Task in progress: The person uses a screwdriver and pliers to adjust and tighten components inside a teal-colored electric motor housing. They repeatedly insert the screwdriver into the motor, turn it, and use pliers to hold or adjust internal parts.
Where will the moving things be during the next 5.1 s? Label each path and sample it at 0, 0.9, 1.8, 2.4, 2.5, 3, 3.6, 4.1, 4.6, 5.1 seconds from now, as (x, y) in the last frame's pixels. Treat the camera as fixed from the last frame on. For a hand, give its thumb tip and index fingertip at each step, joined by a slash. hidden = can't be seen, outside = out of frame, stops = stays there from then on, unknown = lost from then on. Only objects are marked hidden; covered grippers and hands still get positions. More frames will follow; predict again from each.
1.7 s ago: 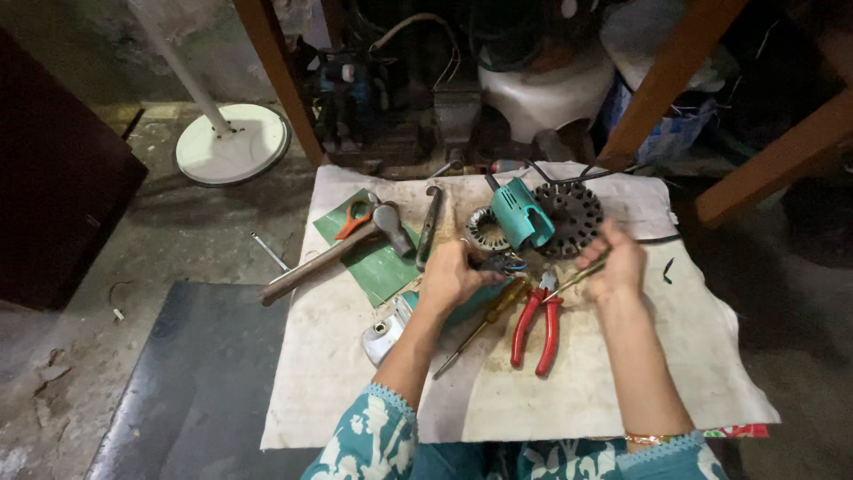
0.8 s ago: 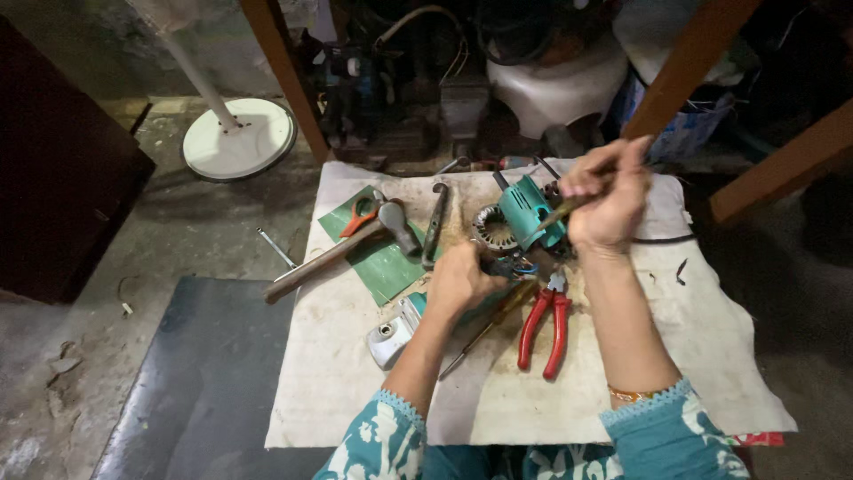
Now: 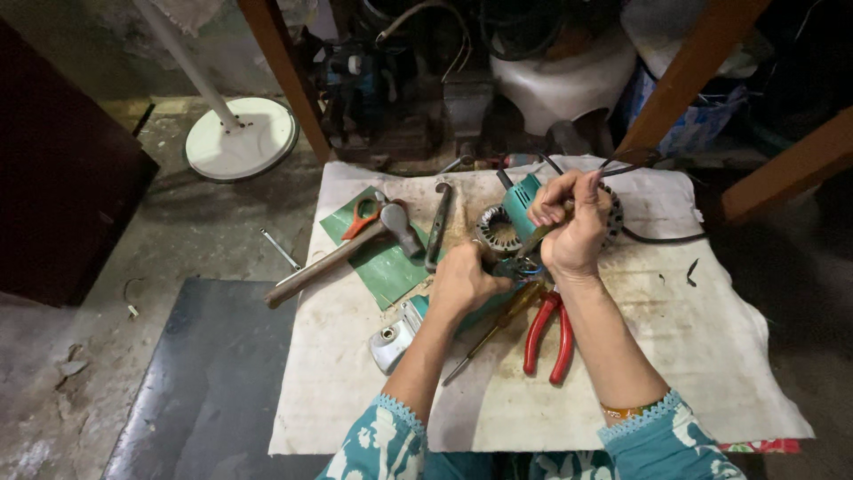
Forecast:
small amber-handled screwdriver: (542, 232) (535, 234) (529, 234) (521, 236) (518, 238) hidden hidden hidden hidden (539, 237)
right hand: (601, 174)/(556, 203) (589, 178)/(546, 205) (538, 186)/(518, 196) (521, 178)/(510, 203) (517, 184)/(508, 212) (509, 184)/(512, 224) (517, 202)/(520, 241) (532, 191)/(525, 230) (520, 188)/(511, 220) (581, 156)/(547, 199)

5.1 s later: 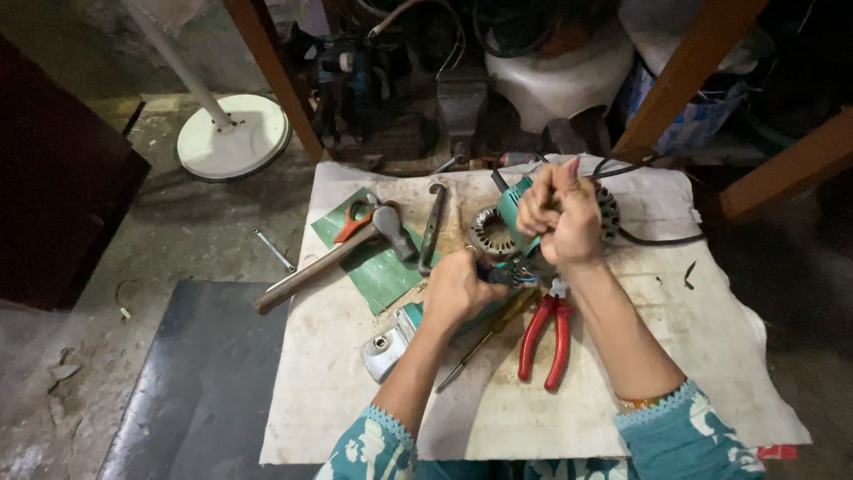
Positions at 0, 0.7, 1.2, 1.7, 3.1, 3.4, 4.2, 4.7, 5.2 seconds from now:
right hand: (579, 163)/(544, 206) (580, 182)/(542, 220) (565, 183)/(537, 229) (542, 187)/(529, 232) (571, 190)/(529, 222) (522, 194)/(507, 205) (548, 178)/(527, 210) (536, 193)/(520, 223) (540, 187)/(521, 215)

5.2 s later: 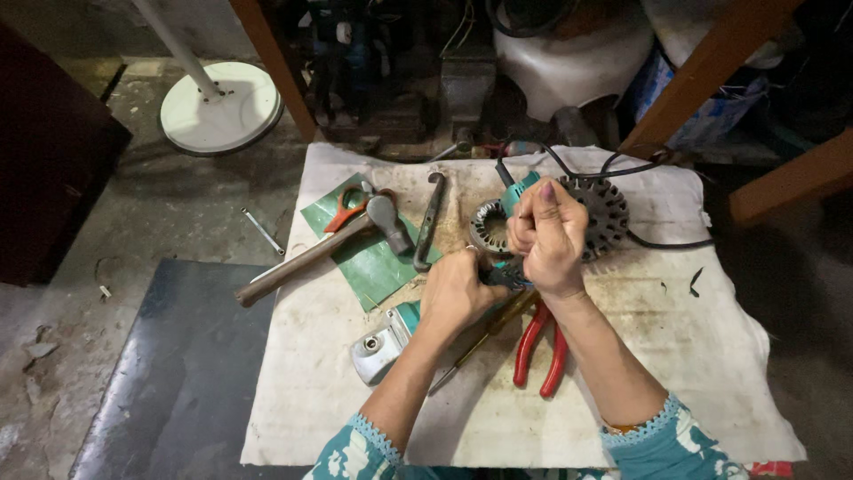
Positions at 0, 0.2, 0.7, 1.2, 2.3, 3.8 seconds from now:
teal angle grinder body with silver gear head: (429, 316) (428, 318) (429, 317) (429, 318) (429, 319) (445, 309)
left hand: (505, 292)/(485, 275) (508, 291)/(489, 271) (504, 294)/(483, 273) (505, 294)/(487, 268) (503, 295)/(487, 272) (486, 341)/(459, 269)
right hand: (552, 187)/(528, 215) (553, 187)/(527, 214) (561, 181)/(534, 214) (565, 183)/(539, 213) (566, 183)/(538, 211) (580, 266)/(594, 256)

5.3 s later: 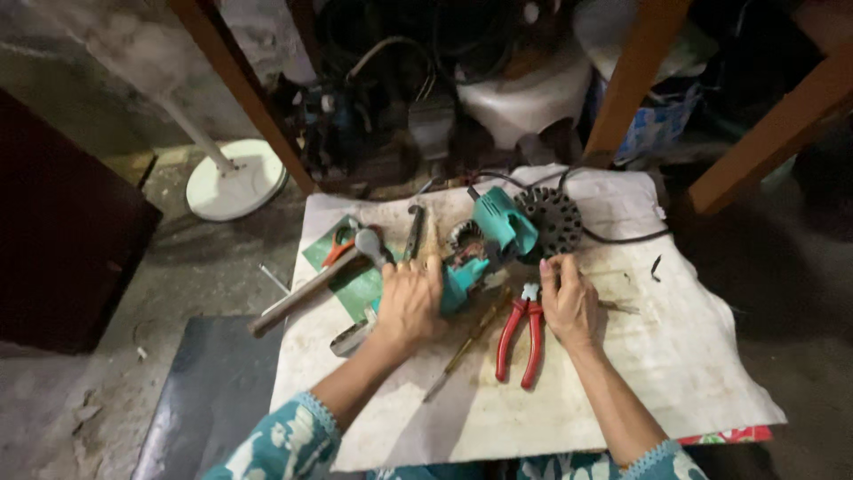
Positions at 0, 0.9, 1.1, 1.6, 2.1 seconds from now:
left hand: (450, 323)/(426, 268) (466, 326)/(438, 289) (463, 326)/(437, 290) (463, 323)/(430, 291) (468, 319)/(436, 289)
right hand: (544, 262)/(550, 265) (542, 260)/(551, 263) (542, 259)/(550, 266) (574, 264)/(570, 258) (558, 284)/(555, 268)

